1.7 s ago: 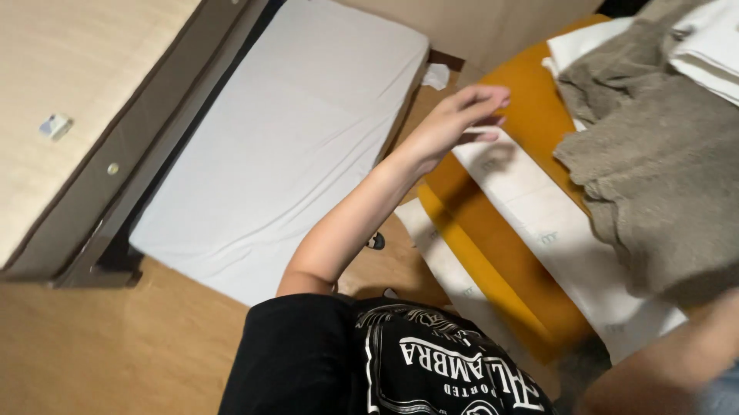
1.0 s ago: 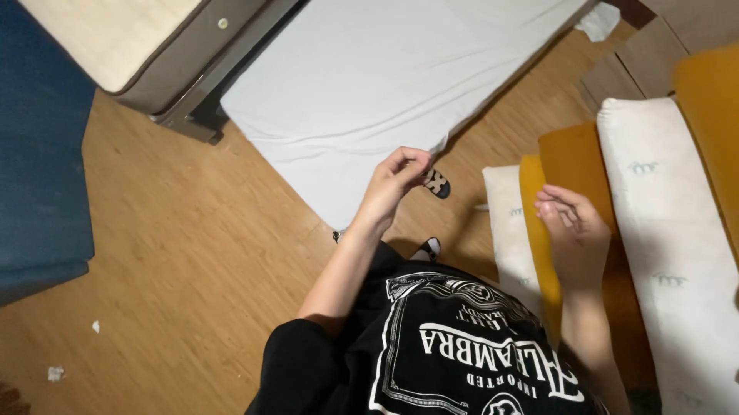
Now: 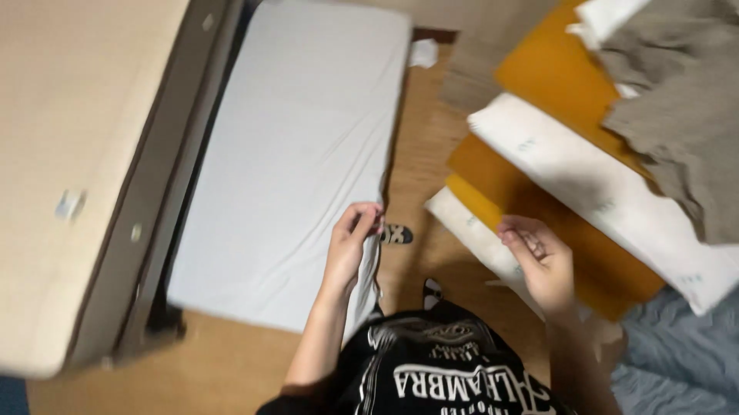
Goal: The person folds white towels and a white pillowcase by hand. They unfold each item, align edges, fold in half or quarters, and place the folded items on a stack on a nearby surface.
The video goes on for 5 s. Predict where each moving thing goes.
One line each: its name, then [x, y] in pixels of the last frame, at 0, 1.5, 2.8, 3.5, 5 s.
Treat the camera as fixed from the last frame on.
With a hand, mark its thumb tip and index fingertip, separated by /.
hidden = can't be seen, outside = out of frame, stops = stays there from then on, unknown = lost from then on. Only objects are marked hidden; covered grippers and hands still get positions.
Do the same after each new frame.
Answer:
left hand: [371, 209]/[380, 210] [636, 181]/[639, 184] outside outside outside
right hand: [506, 235]/[505, 222] outside outside outside outside

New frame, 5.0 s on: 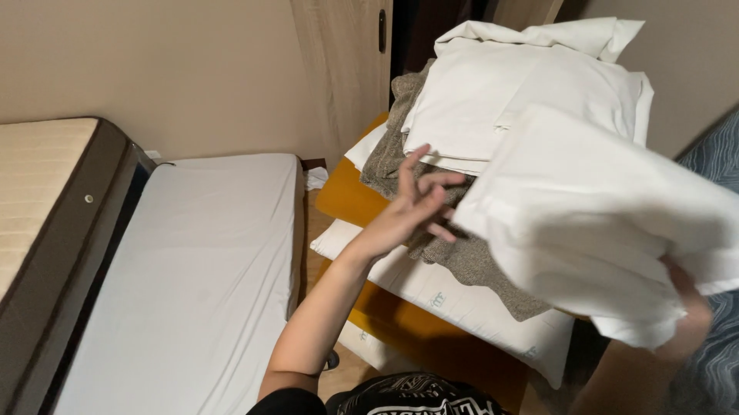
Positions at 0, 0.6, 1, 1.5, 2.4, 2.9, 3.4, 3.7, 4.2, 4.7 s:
white pillowcase: [600, 219] [609, 263] [534, 255] [484, 248] [420, 255] [412, 257] [384, 276] [387, 282] [403, 282] [404, 301]
left hand: [443, 192]/[432, 147] [515, 268]/[492, 189] [451, 241]/[415, 162] [399, 240]/[394, 203] [434, 326]/[399, 220] [337, 239]/[348, 238] [358, 248]/[395, 245] [318, 239]/[342, 223] [333, 247]/[359, 236] [431, 312]/[404, 246]
right hand: [648, 267]/[656, 242] [653, 271]/[640, 248] [620, 295]/[612, 270] [537, 273]/[552, 231] [426, 282]/[426, 222] [467, 251]/[472, 213] [389, 307]/[392, 288] [431, 264]/[428, 270] [449, 252]/[446, 263] [427, 274]/[407, 277]

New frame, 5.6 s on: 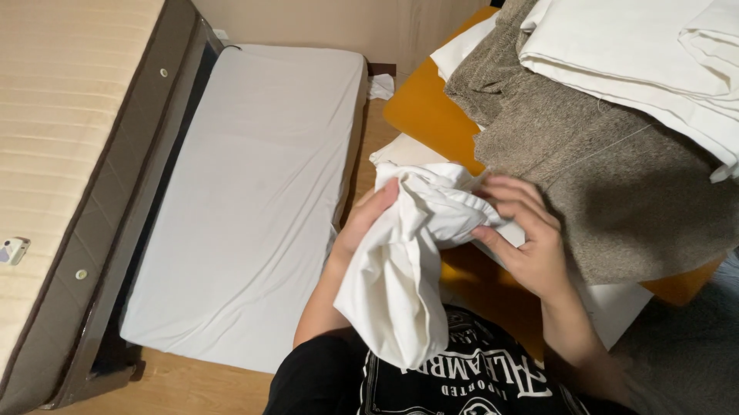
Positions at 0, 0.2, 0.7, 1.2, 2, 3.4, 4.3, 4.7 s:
white pillowcase: [410, 248] [400, 242] [400, 244] [414, 269] [524, 190] [456, 210] [462, 190] [422, 186]
left hand: [395, 181]/[417, 186] [378, 172]/[401, 173] [392, 176]/[406, 186] [445, 236]/[450, 255] [455, 213]/[465, 193] [379, 154]/[391, 161] [418, 190]/[425, 153] [404, 241]/[395, 173]
right hand: [471, 226]/[484, 208] [480, 230]/[486, 223] [466, 249]/[479, 248] [452, 267]/[473, 204] [604, 182]/[598, 194] [537, 184]/[519, 175] [406, 250]/[423, 212] [434, 191]/[430, 168]

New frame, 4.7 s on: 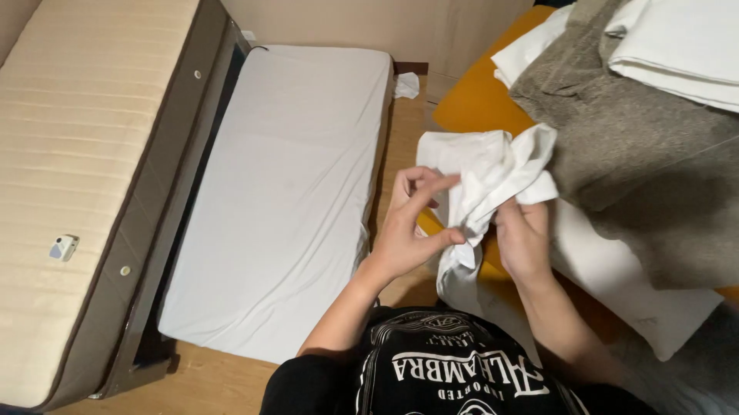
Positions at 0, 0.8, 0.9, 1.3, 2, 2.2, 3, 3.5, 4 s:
white pillowcase: [485, 184] [393, 169] [391, 177] [397, 186] [386, 195] [387, 181] [349, 218] [349, 226] [388, 207]
left hand: [471, 240]/[458, 172] [314, 165]/[320, 180] [317, 179]/[319, 173] [266, 170]/[276, 154] [209, 153]/[240, 155] [216, 140]/[234, 156] [349, 179]/[350, 168] [339, 183]/[344, 174] [329, 195]/[325, 174]
right hand: [496, 189]/[489, 166] [497, 166]/[492, 162] [500, 167]/[496, 164] [566, 162]/[566, 156] [576, 164]/[593, 172] [565, 155]/[587, 156] [354, 190]/[358, 168] [370, 183]/[379, 162] [448, 148]/[459, 156]

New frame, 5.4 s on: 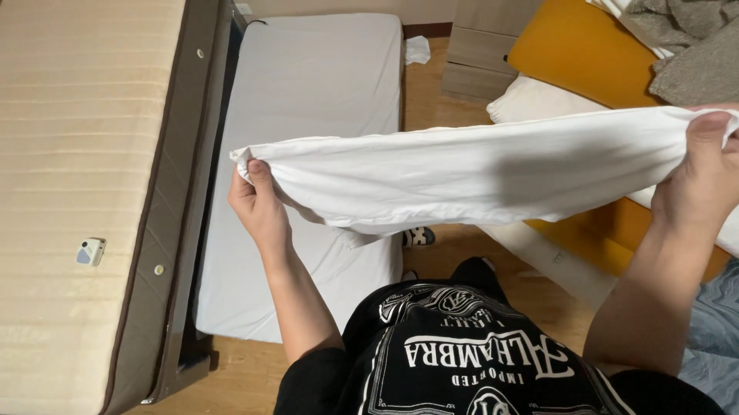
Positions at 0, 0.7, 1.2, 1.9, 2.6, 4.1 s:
white pillowcase: [473, 173] [461, 152] [444, 130] [459, 167] [423, 160] [330, 243]
left hand: [253, 159]/[265, 187] [394, 138]/[397, 168] [466, 187]/[483, 165] [395, 150]/[392, 143] [342, 140]/[338, 134] [333, 214]/[344, 208]
right hand: [717, 115]/[692, 117] [553, 103]/[551, 115] [461, 150]/[479, 129] [539, 127]/[545, 119] [499, 144]/[509, 137] [403, 236]/[405, 234]

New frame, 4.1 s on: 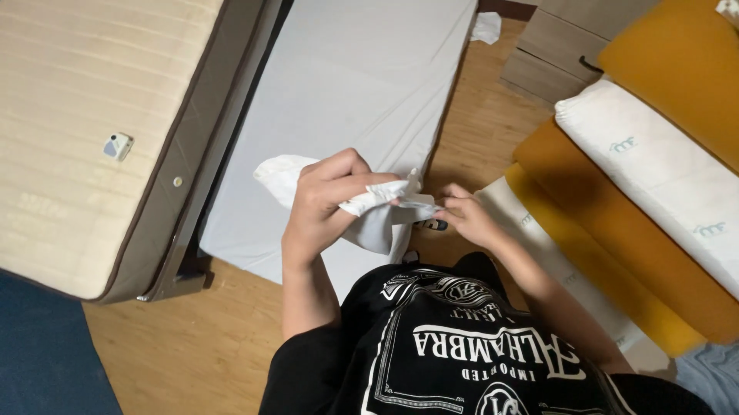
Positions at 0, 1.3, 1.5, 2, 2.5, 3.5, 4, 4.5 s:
white pillowcase: [364, 210] [375, 180] [354, 185] [390, 190] [420, 194] [392, 301] [359, 273] [326, 267]
left hand: [388, 190]/[400, 185] [199, 153]/[206, 150] [178, 153]/[188, 153] [194, 154]/[203, 161] [368, 168]/[356, 153] [423, 357]/[435, 331] [324, 326]/[341, 314] [252, 323]/[254, 306]
right hand: [434, 216]/[437, 214] [548, 171]/[551, 172] [560, 188]/[549, 191] [591, 181]/[586, 176] [555, 219]/[547, 215] [418, 262]/[407, 256] [398, 267]/[392, 266] [400, 269]/[398, 267]

